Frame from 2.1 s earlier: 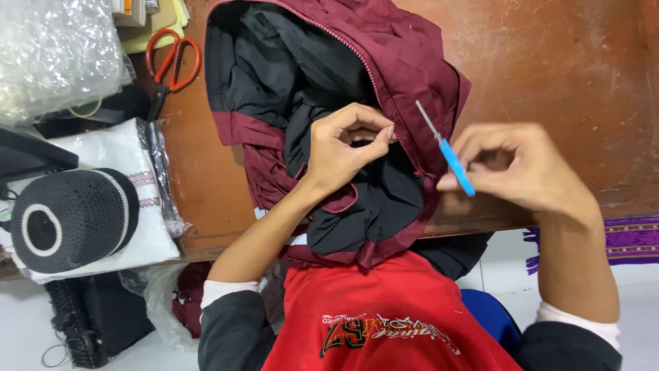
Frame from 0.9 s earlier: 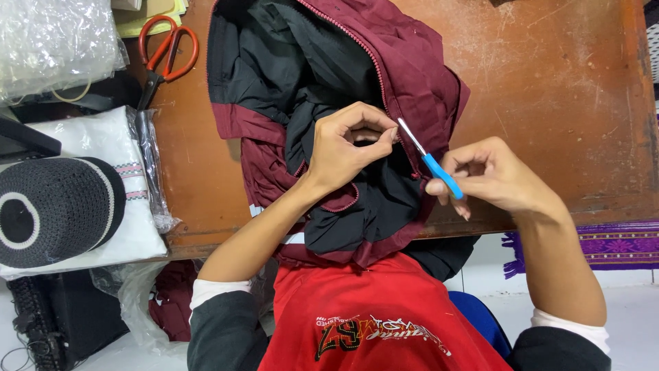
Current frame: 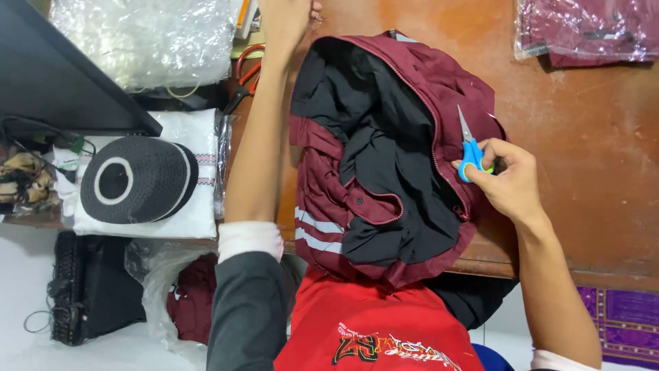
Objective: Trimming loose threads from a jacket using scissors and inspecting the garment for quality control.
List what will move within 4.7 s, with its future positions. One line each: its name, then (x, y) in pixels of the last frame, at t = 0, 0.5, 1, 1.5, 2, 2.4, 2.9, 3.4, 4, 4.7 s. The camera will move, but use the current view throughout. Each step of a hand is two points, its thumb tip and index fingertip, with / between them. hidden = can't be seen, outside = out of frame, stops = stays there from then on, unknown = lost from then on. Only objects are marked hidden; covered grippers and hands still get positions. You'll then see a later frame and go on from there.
small blue-handled scissors: (471, 147) (483, 142) (523, 133) (514, 163) (522, 157) (513, 162) (508, 155) (512, 158) (511, 159) (507, 160)
maroon jacket with black lining: (386, 160) (393, 154) (408, 148) (399, 148) stops
left hand: outside/(306, 6) (367, 32)/(354, 44) (483, 176)/(462, 184) (469, 159)/(465, 160) (469, 175)/(473, 169) (469, 168)/(474, 146) (471, 161)/(464, 146) (472, 168)/(482, 163) (468, 169)/(470, 164) (466, 170)/(469, 165)
right hand: (463, 169)/(479, 173) (467, 164)/(497, 170) (490, 151)/(522, 169) (489, 179)/(514, 197) (494, 171)/(522, 193) (483, 175)/(508, 195) (481, 169)/(506, 188) (484, 170)/(510, 190) (483, 172)/(507, 192) (477, 172)/(503, 193)

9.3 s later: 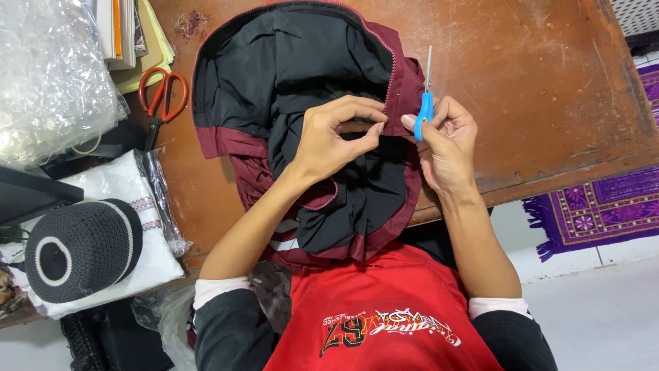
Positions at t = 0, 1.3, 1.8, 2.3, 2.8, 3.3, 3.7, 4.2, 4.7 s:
small blue-handled scissors: (426, 98) (428, 136) (383, 159) (384, 159) (375, 158) (375, 158) (380, 158) (380, 157) (383, 154)
maroon jacket with black lining: (315, 131) (306, 132) (305, 135) stops
left hand: (383, 127)/(385, 119) (367, 103)/(372, 108) (363, 100)/(370, 104) (365, 102)/(371, 104) stops
right hand: (410, 118)/(435, 131) (396, 159)/(413, 159) (375, 182)/(374, 193) (377, 178)/(377, 193) (361, 174)/(368, 188) (362, 175)/(368, 189) (367, 175)/(371, 188) (368, 174)/(375, 190) (372, 172)/(382, 187)

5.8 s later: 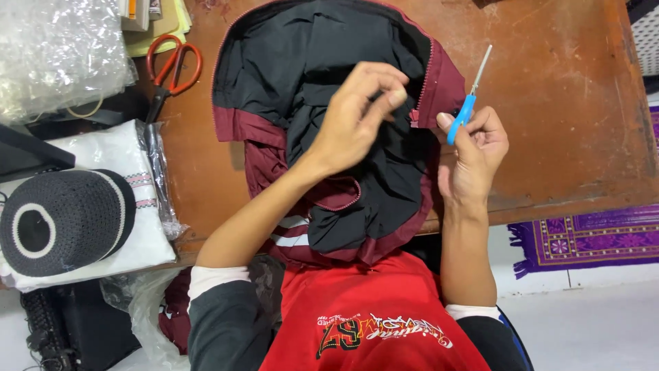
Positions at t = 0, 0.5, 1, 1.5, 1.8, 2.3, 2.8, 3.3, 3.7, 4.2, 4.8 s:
small blue-handled scissors: (470, 99) (470, 108) (469, 112) (461, 115) (459, 112) (463, 112) (459, 112) (458, 113) (463, 112) (458, 114) (455, 116)
maroon jacket with black lining: (335, 129) (348, 134) (339, 132) (345, 130) (346, 130) (346, 129) (343, 129) (339, 126) (340, 125) (338, 125) (335, 126)
right hand: (441, 116)/(468, 140) (442, 125)/(473, 150) (443, 128)/(464, 145) (432, 131)/(460, 147) (436, 130)/(460, 143) (438, 132)/(459, 143) (436, 130)/(460, 143) (432, 130)/(459, 145) (435, 128)/(463, 145) (427, 128)/(458, 145) (424, 129)/(456, 146)

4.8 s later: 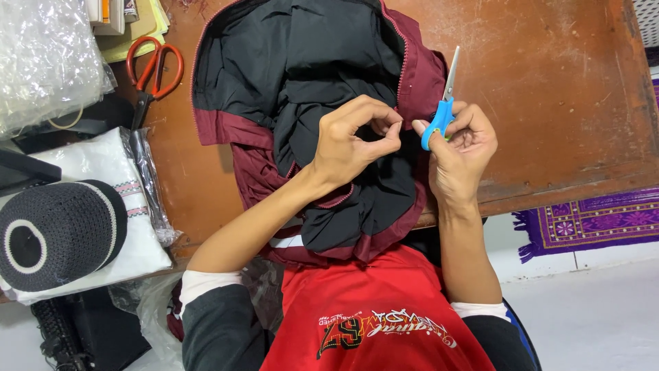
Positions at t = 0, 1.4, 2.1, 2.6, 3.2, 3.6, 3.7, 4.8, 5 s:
small blue-handled scissors: (445, 104) (450, 128) (454, 128) (459, 126) (447, 141) (439, 143) (438, 142) (435, 146) (433, 163)
left hand: (402, 121)/(400, 123) (408, 133)/(415, 118) (414, 136)/(411, 123) (412, 137)/(409, 107) (415, 131)/(415, 121) (405, 128)/(402, 123) (404, 127)/(402, 121) (400, 108)/(383, 116) (399, 108)/(381, 115)
right hand: (413, 120)/(447, 136) (420, 137)/(441, 165) (425, 134)/(443, 162) (425, 133)/(447, 160) (419, 144)/(439, 173) (408, 146)/(431, 175) (408, 145)/(431, 172) (421, 185)/(442, 178) (437, 192)/(435, 202)

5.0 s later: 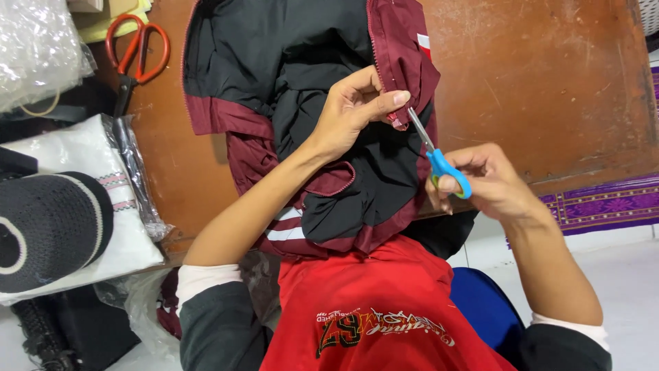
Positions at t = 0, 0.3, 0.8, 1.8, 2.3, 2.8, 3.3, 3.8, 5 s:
small blue-handled scissors: (436, 156) (435, 158) (433, 157) (431, 162) (433, 158) (434, 156) (438, 154) (434, 152) (458, 110)
right hand: (440, 186)/(437, 195) (442, 185)/(443, 201) (437, 181)/(440, 196) (431, 191)/(439, 198) (436, 183)/(426, 183) (439, 183)/(446, 195) (449, 175)/(451, 195) (440, 176)/(447, 188) (432, 131)/(467, 144)

